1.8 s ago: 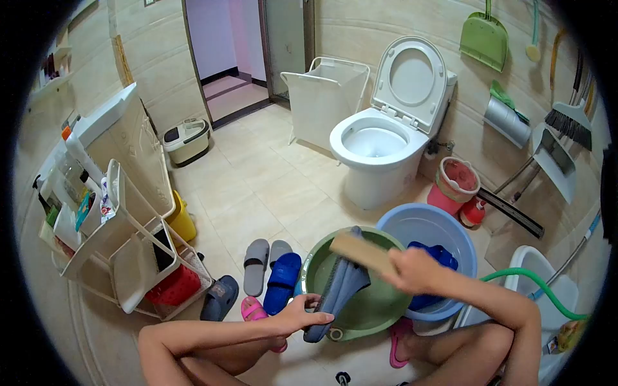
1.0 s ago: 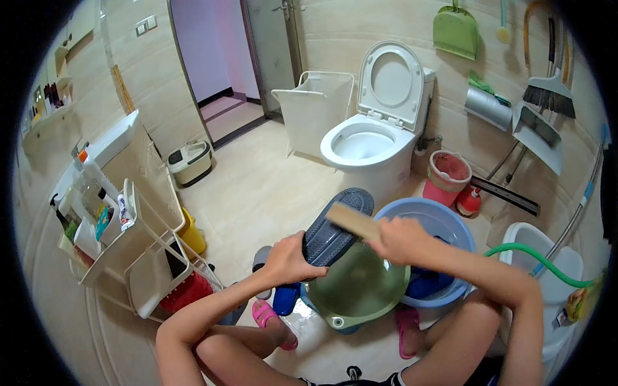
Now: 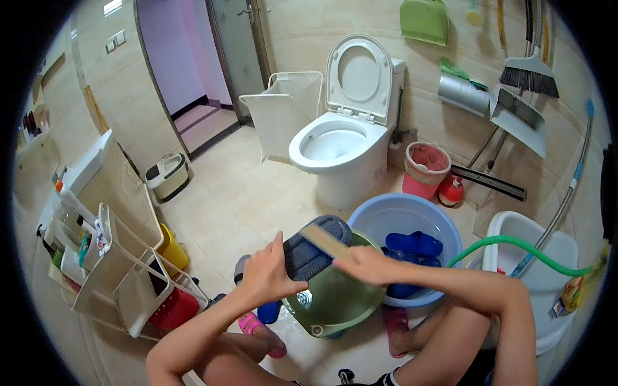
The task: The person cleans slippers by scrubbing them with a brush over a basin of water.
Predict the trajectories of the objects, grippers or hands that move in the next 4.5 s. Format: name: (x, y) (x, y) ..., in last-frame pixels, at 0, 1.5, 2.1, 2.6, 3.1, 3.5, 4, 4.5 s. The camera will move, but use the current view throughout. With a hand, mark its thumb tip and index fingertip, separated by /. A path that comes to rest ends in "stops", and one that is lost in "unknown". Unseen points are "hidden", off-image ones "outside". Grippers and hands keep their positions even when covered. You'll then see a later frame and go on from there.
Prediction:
dark grey-blue slipper: (311, 249) (313, 253) (310, 266) (317, 263) (313, 257) (312, 253) (310, 260) (312, 259)
wooden scrub brush with blue bristles: (330, 245) (331, 240) (325, 258) (317, 264) (324, 246) (316, 251) (332, 249) (347, 238)
left hand: (302, 283)/(275, 233) (301, 276)/(274, 233) (304, 286)/(277, 243) (308, 286)/(284, 244) (308, 280)/(286, 236) (306, 277)/(284, 231) (303, 283)/(281, 237) (306, 282)/(282, 237)
right hand: (335, 262)/(347, 267) (331, 251)/(348, 259) (329, 275)/(347, 276) (322, 280)/(338, 281) (329, 260)/(344, 265) (323, 267)/(340, 268) (337, 264)/(355, 265) (345, 250)/(362, 256)

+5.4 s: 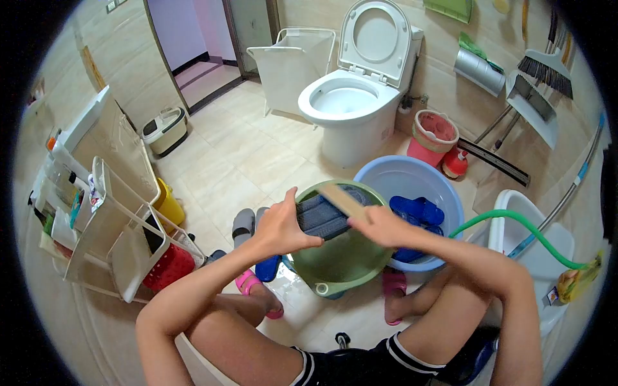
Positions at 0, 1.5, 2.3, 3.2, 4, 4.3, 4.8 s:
dark grey-blue slipper: (326, 212) (333, 200) (337, 199) (333, 200) stops
wooden scrub brush with blue bristles: (347, 205) (343, 200) (334, 208) (332, 209) (370, 186) (340, 209) (343, 204)
left hand: (318, 242)/(292, 193) (321, 229)/(298, 178) (323, 232)/(300, 178) (319, 231)/(296, 179) stops
right hand: (349, 223)/(362, 226) (359, 210)/(374, 214) (344, 229)/(356, 227) (346, 227)/(360, 227) (381, 207)/(390, 207) (362, 233)/(367, 223) (364, 229)/(370, 222)

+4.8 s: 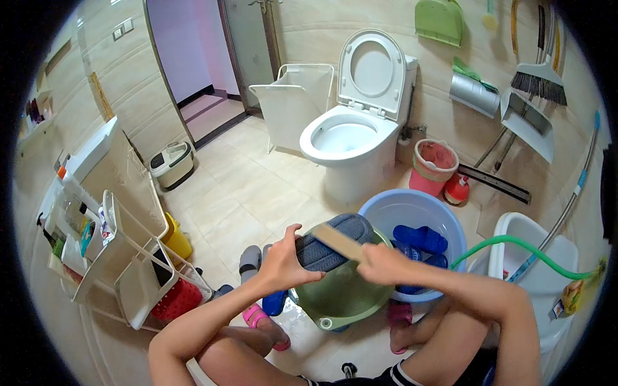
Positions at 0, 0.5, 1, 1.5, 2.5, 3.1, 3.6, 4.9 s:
wooden scrub brush with blue bristles: (343, 245) (342, 242) (347, 240) (341, 243) (343, 242) (366, 222) (359, 225) (336, 247)
left hand: (321, 273)/(298, 226) (323, 268)/(300, 222) (324, 274)/(301, 225) (316, 270)/(293, 221) (313, 276)/(290, 227) (308, 276)/(285, 228) (309, 275)/(288, 226) (318, 267)/(297, 226)
right hand: (364, 267)/(370, 260) (365, 263)/(369, 259) (364, 262)/(371, 256) (361, 265)/(370, 258) (362, 265)/(371, 253) (378, 243)/(384, 237) (374, 247)/(380, 238) (358, 272)/(365, 259)

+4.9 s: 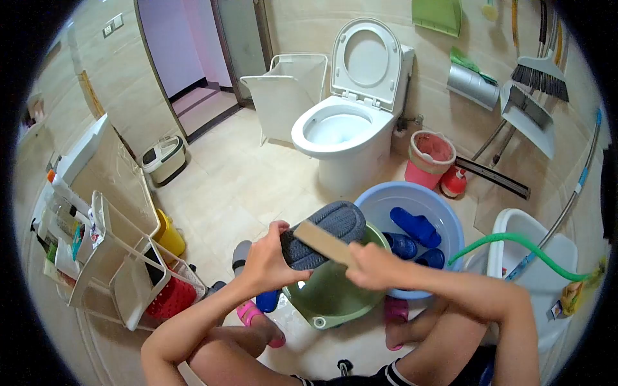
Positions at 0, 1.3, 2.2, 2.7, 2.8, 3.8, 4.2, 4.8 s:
dark grey-blue slipper: (322, 236) (314, 240) (329, 233) (331, 227) (330, 227) (323, 223) (320, 223) (323, 227)
wooden scrub brush with blue bristles: (327, 245) (372, 211) (354, 221) (354, 218) (366, 207) (362, 209) (342, 228) (378, 212)
left hand: (308, 268)/(286, 224) (302, 274)/(279, 232) (315, 268)/(294, 225) (319, 261)/(294, 220) (318, 260)/(293, 218) (313, 257)/(285, 217) (310, 259)/(282, 218) (319, 271)/(285, 231)
right hand: (351, 272)/(358, 258) (382, 234)/(388, 226) (371, 243)/(376, 234) (373, 243)/(379, 231) (382, 231)/(389, 221) (377, 233)/(383, 223) (362, 253)/(364, 237) (360, 219)/(367, 225)

